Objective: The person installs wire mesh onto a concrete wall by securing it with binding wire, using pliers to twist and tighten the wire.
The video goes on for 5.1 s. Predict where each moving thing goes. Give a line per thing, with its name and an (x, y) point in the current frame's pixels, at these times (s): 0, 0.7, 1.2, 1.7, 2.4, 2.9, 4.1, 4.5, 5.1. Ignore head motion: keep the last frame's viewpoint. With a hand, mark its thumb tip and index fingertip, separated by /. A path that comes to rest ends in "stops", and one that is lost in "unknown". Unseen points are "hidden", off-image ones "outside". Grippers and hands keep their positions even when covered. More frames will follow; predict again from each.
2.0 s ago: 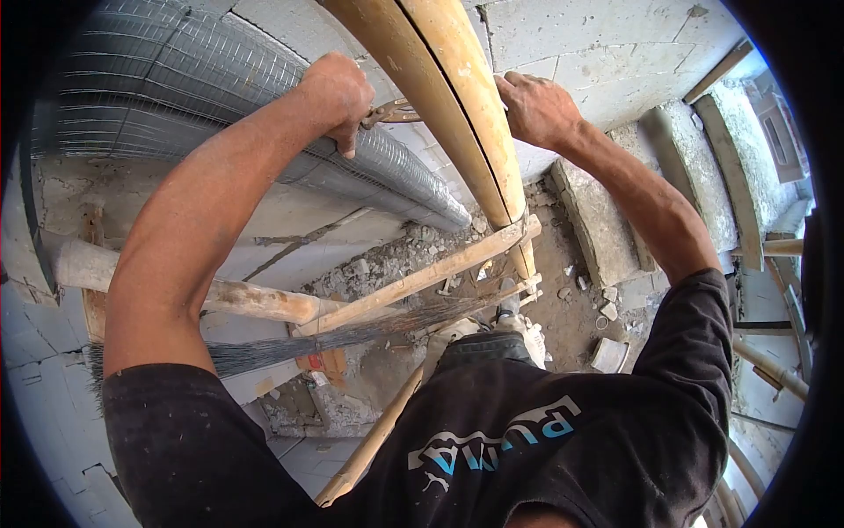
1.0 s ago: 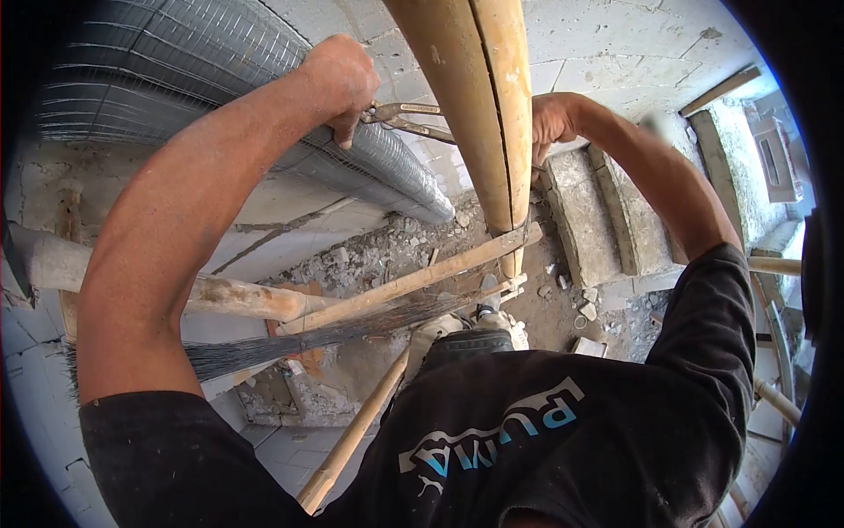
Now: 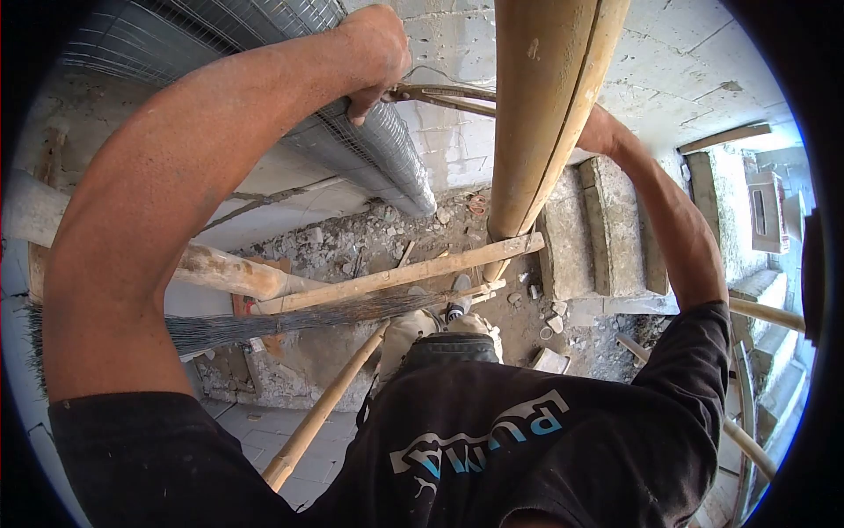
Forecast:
metal pliers: (451, 96) (469, 113) hidden hidden hidden (578, 224) (516, 245) (573, 248) (642, 253)
wooden and bamboo ladder: (402, 275) (402, 275) (402, 275) (402, 275) (402, 275) (402, 275) (387, 253) (512, 351) (705, 326)
bundle of binding wire: (277, 322) (277, 322) (277, 322) (277, 322) (277, 322) (277, 322) (296, 321) (362, 396) (543, 329)
left hand: (354, 112)/(372, 69) (356, 109)/(368, 67) (454, 106)/(413, 48) (437, 287)/(389, 278) unknown
right hand: (530, 110)/(531, 123) (526, 183)/(531, 183) (491, 219)/(484, 202) (509, 213)/(495, 210) unknown

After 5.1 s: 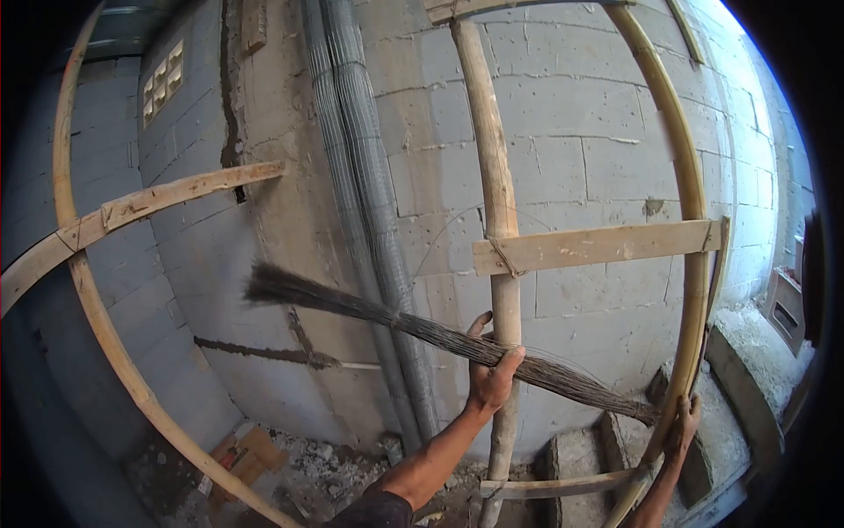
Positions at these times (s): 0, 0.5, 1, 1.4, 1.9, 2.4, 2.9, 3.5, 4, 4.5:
metal pliers: (613, 371) (674, 362) outside outside hidden hidden hidden hidden hidden hidden
wooden and bamboo ladder: (600, 246) (567, 261) (541, 267) stops
bundle of binding wire: (448, 339) (438, 366) (403, 469) (359, 496) (338, 462) (340, 464) (335, 463) (338, 467) (328, 471) (316, 456)
single strand of binding wire: hidden hidden hidden hidden hidden hidden (345, 448) (369, 405) (303, 306) (350, 390)
left hand: (518, 351)/(491, 317) (496, 356)/(477, 338) (379, 455)/(378, 451) (352, 469)/(353, 469) (353, 461)/(350, 459) (350, 460)/(351, 463) (337, 452)/(344, 463) (312, 439)/(315, 451) (334, 466)/(329, 469) (328, 426)/(326, 442)
right hand: (684, 394)/(682, 394) (659, 385)/(658, 389) outside outside/(437, 525) (336, 447)/(345, 451) (341, 453)/(349, 457) (339, 446)/(346, 450) (386, 403)/(389, 409) (307, 309)/(308, 318) (345, 395)/(354, 400)

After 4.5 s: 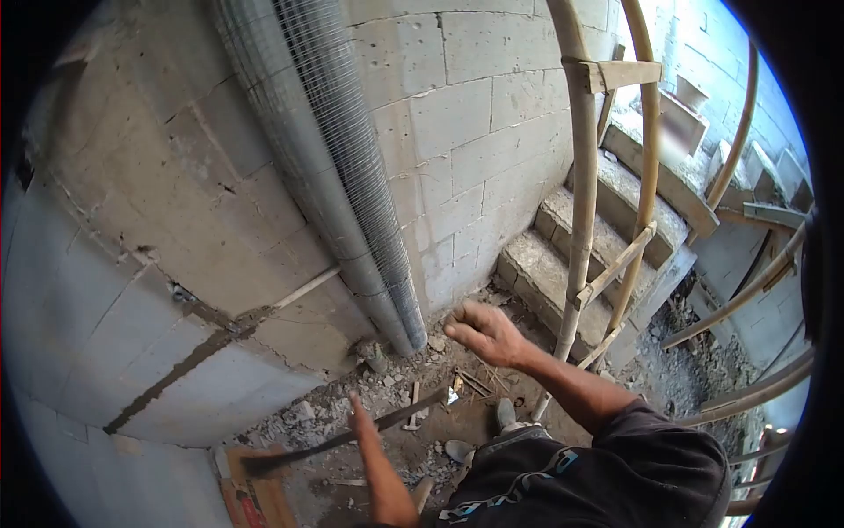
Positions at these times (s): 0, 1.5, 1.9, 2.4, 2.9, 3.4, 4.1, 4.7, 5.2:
bundle of binding wire: (356, 433) (401, 362) stops
single strand of binding wire: (439, 321) hidden hidden (508, 281) (470, 206) (430, 165) (391, 163) (399, 167) (415, 165)
left hand: (351, 392)/(353, 409) (266, 285)/(273, 270) (237, 338)/(231, 334) (408, 256)/(404, 271) (451, 184)/(450, 184) (391, 162)/(394, 162) (293, 221)/(290, 227) (299, 218)/(312, 211) (302, 218)/(318, 215)
right hand: (449, 332)/(451, 330) (449, 282)/(449, 285) (474, 325)/(473, 325) (508, 277)/(512, 275) (475, 211)/(470, 214) (443, 163)/(440, 163) (409, 161)/(406, 162) (403, 163)/(403, 167) (409, 160)/(411, 162)

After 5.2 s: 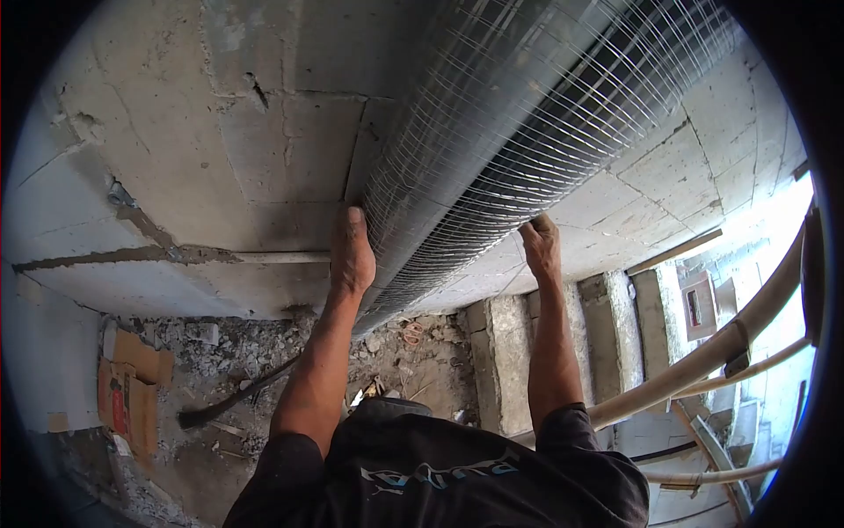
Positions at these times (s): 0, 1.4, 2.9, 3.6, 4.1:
single strand of binding wire: (520, 227) hidden hidden (490, 235) (498, 210)
left hand: (351, 210)/(367, 202) (351, 210)/(361, 214) (361, 200)/(358, 207) (276, 189)/(270, 188) (82, 363)/(83, 345)
right hand: (518, 218)/(516, 218) (499, 247)/(499, 229) (487, 219)/(489, 198) (502, 243)/(497, 234) (512, 210)/(513, 208)

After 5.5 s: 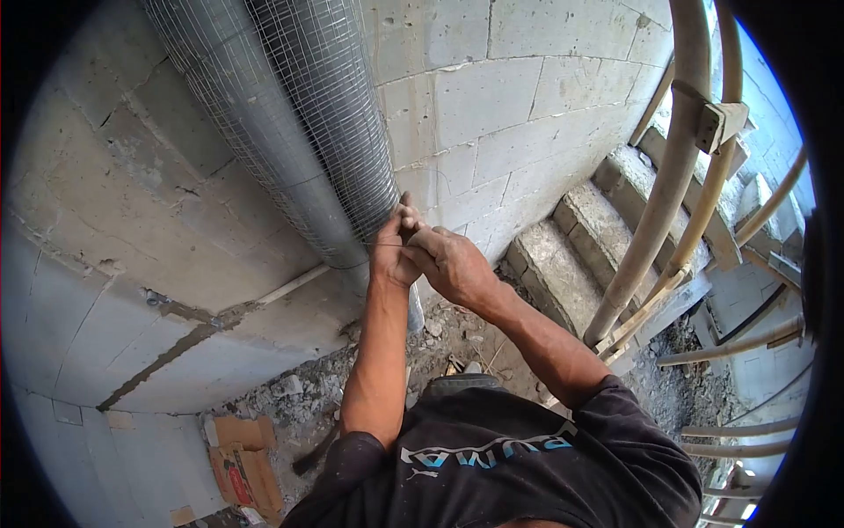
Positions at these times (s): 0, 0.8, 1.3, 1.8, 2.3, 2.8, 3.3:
single strand of binding wire: (389, 246) (400, 200) (400, 181) (408, 179) (420, 179) (411, 178) (415, 172)
left hand: (395, 205)/(408, 193) (382, 216)/(393, 215) (401, 197)/(392, 200) (411, 159)/(407, 155) (475, 135)/(482, 122) (370, 217)/(384, 172) (380, 218)/(379, 172)
right hand: (412, 254)/(412, 245) (421, 185)/(411, 184) (405, 184)/(401, 186) (412, 203)/(414, 205) (413, 186)/(414, 177) (426, 172)/(431, 173) (427, 164)/(427, 163)

